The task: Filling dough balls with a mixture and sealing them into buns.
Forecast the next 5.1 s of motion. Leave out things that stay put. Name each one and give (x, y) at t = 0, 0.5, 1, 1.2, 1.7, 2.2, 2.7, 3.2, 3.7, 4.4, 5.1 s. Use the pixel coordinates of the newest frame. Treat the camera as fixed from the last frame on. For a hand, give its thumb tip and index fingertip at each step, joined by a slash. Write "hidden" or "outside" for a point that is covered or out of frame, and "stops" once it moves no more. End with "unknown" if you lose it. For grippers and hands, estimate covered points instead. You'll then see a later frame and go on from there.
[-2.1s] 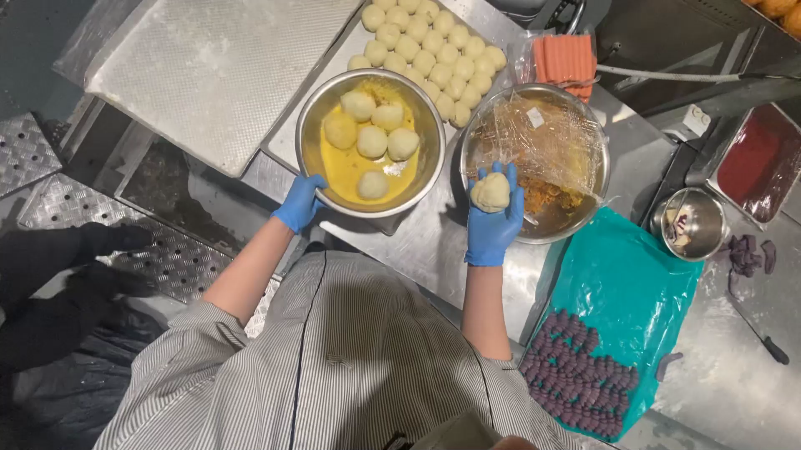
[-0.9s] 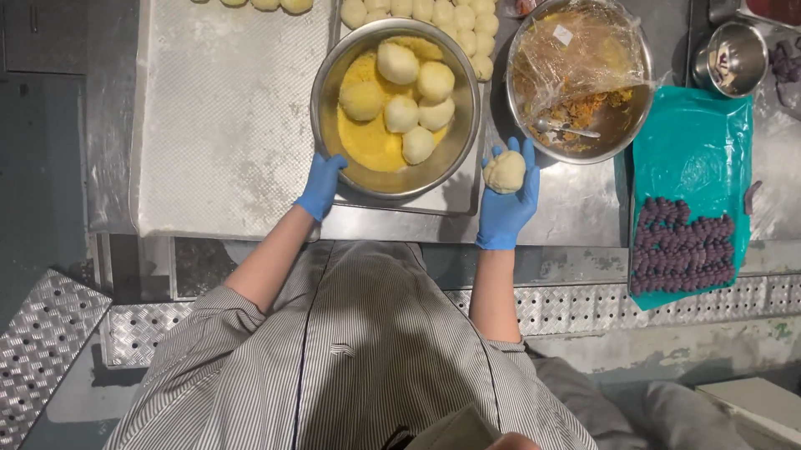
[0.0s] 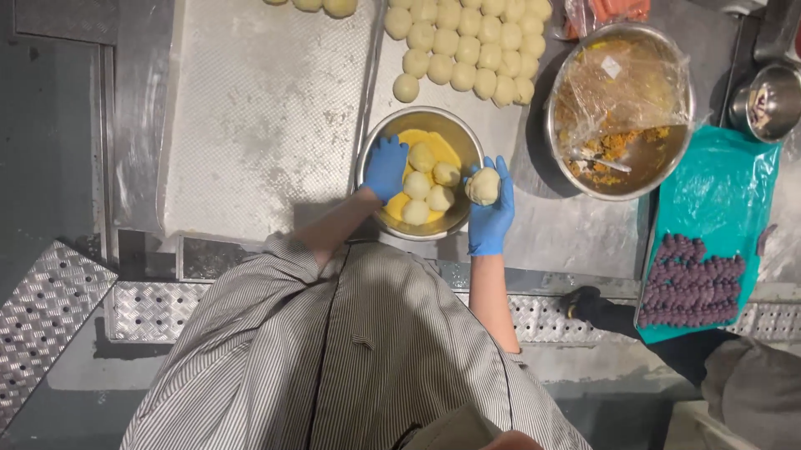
filled dough bun: (321, 99) (210, 9) outside stops
filled dough bun: (422, 157) (422, 157) (422, 157) (422, 157) (428, 149) (435, 140) (441, 136) (448, 131) (456, 124) (376, 68) outside
left hand: (398, 171)/(402, 153) (222, 13)/outside (378, 100)/(378, 78) (395, 193)/(392, 167) (422, 159)/(431, 141) (424, 156)/(421, 129) (412, 135)/(415, 123) (421, 145)/(421, 129) (438, 133)/(452, 111) (387, 77)/(373, 61) (332, 46)/(312, 20)
right hand: (508, 179)/(500, 158) (500, 183)/(490, 166) (506, 192)/(501, 174) (512, 191)/(507, 173) (505, 186)/(497, 167) (510, 183)/(501, 164) (508, 184)/(497, 166) (506, 184)/(496, 166) (502, 184)/(495, 166) (503, 187)/(493, 168) (498, 175)/(494, 158)

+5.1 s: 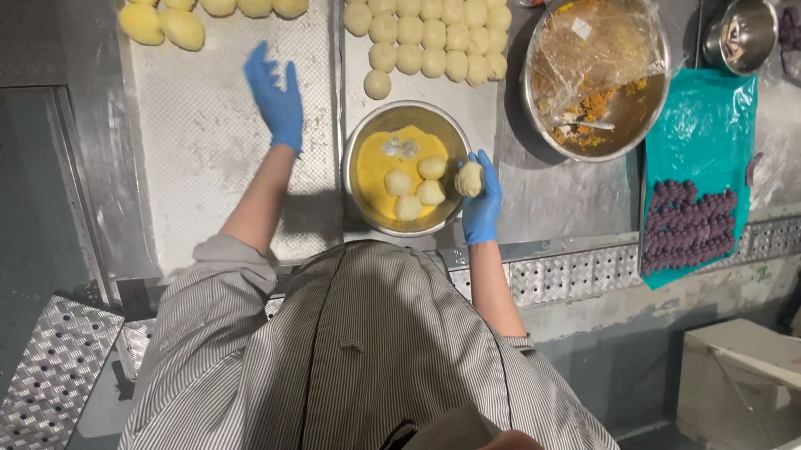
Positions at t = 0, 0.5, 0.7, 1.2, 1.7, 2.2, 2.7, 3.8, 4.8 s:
filled dough bun: (399, 183) (405, 173) (403, 156) (386, 149) (392, 151) (399, 153) (405, 155) (217, 27) (228, 17)
filled dough bun: (408, 207) (408, 207) (408, 207) (408, 207) (408, 207) (408, 207) (408, 207) (408, 207) (413, 178)
left hand: (293, 67)/(266, 44) (403, 182)/(401, 160) (396, 169)/(406, 157) (364, 147)/(373, 123) (396, 150)/(408, 120) (389, 153)/(397, 148) (394, 137)/(408, 141) (209, 33)/(198, 39) (410, 192)/(411, 161)

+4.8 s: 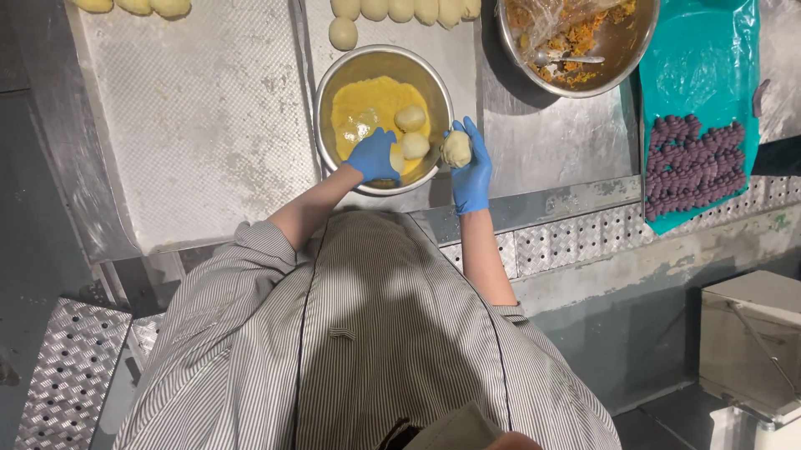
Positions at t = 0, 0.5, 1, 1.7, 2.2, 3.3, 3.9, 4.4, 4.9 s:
filled dough bun: (394, 159) hidden hidden hidden (379, 120) outside stops
filled dough bun: (411, 119) (411, 119) (411, 119) (411, 119) (411, 119) (411, 119) (386, 102) (370, 98) (370, 98)
filled dough bun: (457, 149) (457, 147) (454, 147) (452, 148) (451, 149) (457, 145) (453, 141) (399, 113) (399, 98)
left hand: (397, 173)/(394, 139) (366, 131)/(364, 105) (376, 133)/(368, 102) (385, 136)/(391, 117) (381, 104)/(388, 101) (376, 141)/(375, 126) (392, 120)/(389, 81) (356, 148)/(352, 123) (360, 142)/(359, 123)
right hand: (477, 136)/(466, 118) (477, 135)/(465, 117) (475, 135)/(464, 115) (472, 135)/(461, 117) (469, 136)/(459, 118) (476, 132)/(466, 114) (473, 129)/(466, 110) (395, 154)/(391, 120) (390, 160)/(409, 142)

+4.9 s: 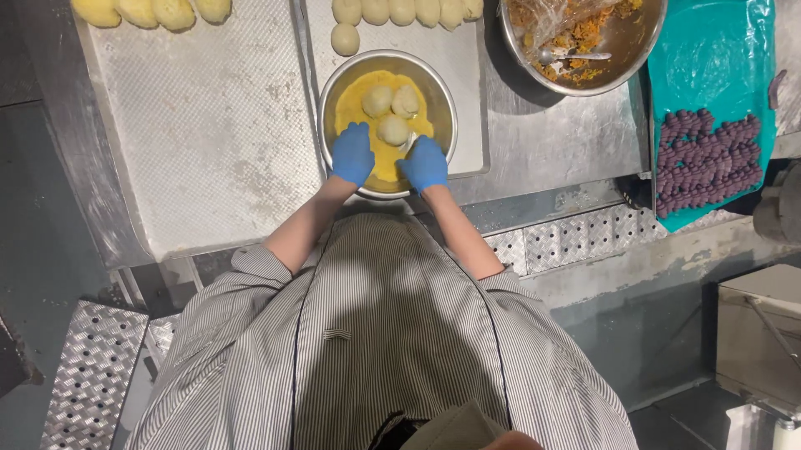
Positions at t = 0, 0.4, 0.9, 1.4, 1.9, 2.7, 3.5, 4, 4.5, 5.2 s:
filled dough bun: (393, 130) (393, 130) (391, 130) (393, 143) (338, 86) outside (248, 3) stops
filled dough bun: (377, 101) (377, 101) (377, 101) (377, 101) (377, 101) (377, 101) (375, 103) (376, 108) (378, 115) (322, 93)
filled dough bun: (405, 101) (405, 101) (405, 101) (405, 101) (399, 116) (393, 133) (398, 131) (393, 128) (402, 126) (405, 140)
left hand: (368, 147)/(366, 128) (383, 153)/(374, 131) (384, 159)/(378, 149) (402, 160)/(397, 123) (348, 95)/(333, 62) (272, 31)/outside (366, 112)/(360, 82) (385, 110)/(362, 89) (387, 128)/(380, 102) (346, 103)/(317, 77)
right hand: (397, 165)/(416, 147) (381, 159)/(392, 141) (388, 156)/(389, 143) (405, 130)/(390, 135) (388, 132)/(395, 98) (393, 140)/(399, 111) (389, 86)/(380, 79) (389, 142)/(397, 112) (394, 139)/(402, 115) (402, 150)/(402, 122)

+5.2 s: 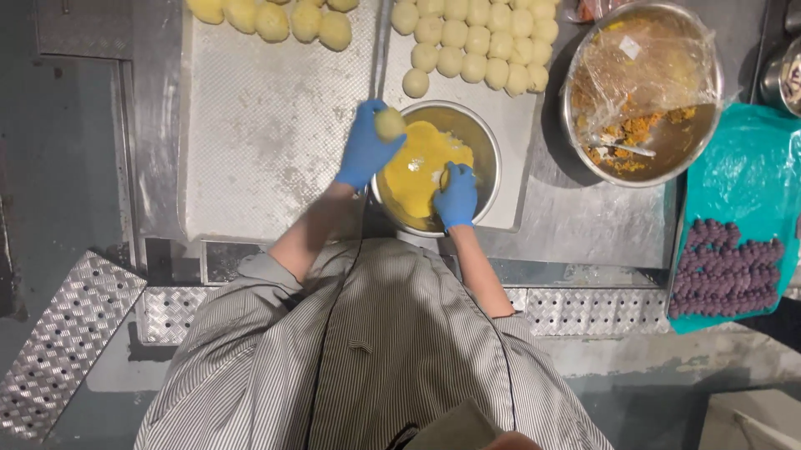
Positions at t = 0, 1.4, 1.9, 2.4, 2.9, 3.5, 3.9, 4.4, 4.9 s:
steel bowl of yellow coating: (434, 169) (434, 169) (434, 169) (434, 169) (434, 169) (434, 169) (434, 169) (418, 159) (541, 224)
filled dough bun: (307, 21) (307, 21) (307, 21) (307, 21) (293, 8) outside stops
filled dough bun: (389, 124) (194, 38) stops
filled dough bun: (446, 180) (386, 119) (239, 46) (226, 25) stops
left hand: (403, 136)/(384, 107) (403, 137)/(396, 107) (241, 43)/(241, 30) (317, 61)/(305, 45) (305, 21)/(304, 31) (345, 75)/(355, 57) (302, 65)/(321, 61) (187, 41)/(198, 36) (400, 107)/(399, 97)
right hand: (439, 189)/(447, 163) (456, 176)/(492, 151) (461, 187)/(498, 160) (462, 186)/(460, 180) (456, 199)/(456, 188) (448, 185)/(459, 163) (447, 175)/(455, 150) (455, 202)/(452, 202) (546, 273)/(545, 273)

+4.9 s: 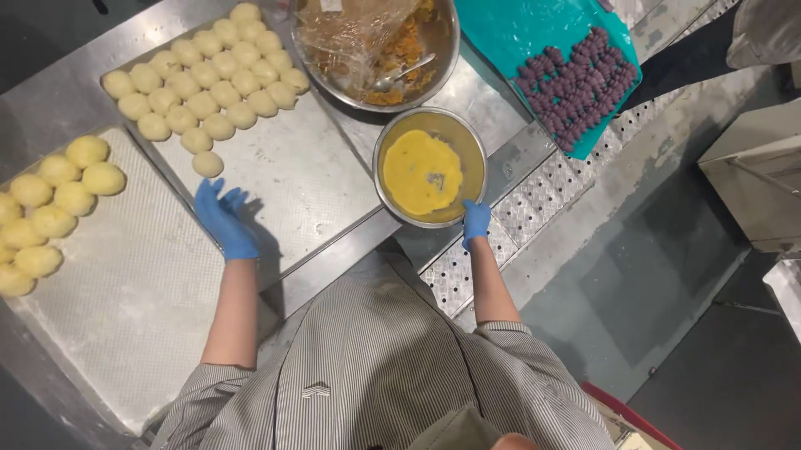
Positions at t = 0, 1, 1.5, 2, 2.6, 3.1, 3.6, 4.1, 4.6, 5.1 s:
steel bowl of yellow coating: (429, 166) (392, 149) (371, 155) (396, 159) (422, 134) (418, 147) (422, 152) (423, 144) (423, 137) (423, 137)
small plain dough ball: (208, 164) (208, 164) (208, 164) (208, 164) (208, 164) (208, 164) (150, 155) (153, 155) (135, 150) (112, 157)
left hand: (207, 190)/(207, 181) (469, 185)/(486, 197) (454, 121)/(483, 125) (354, 121)/(380, 116) (430, 127)/(454, 123) (290, 152)/(302, 152) (113, 142)/(105, 142) (140, 132)/(122, 137) (156, 149)/(130, 152) (133, 115)/(115, 121)
right hand: (462, 200)/(464, 199) (489, 202)/(507, 181) (429, 185)/(429, 177) (443, 162)/(450, 158) (448, 142)/(478, 116) (458, 165)/(466, 151) (462, 162)/(476, 154) (471, 143)/(481, 132) (391, 187)/(385, 180) (390, 187)/(386, 181)

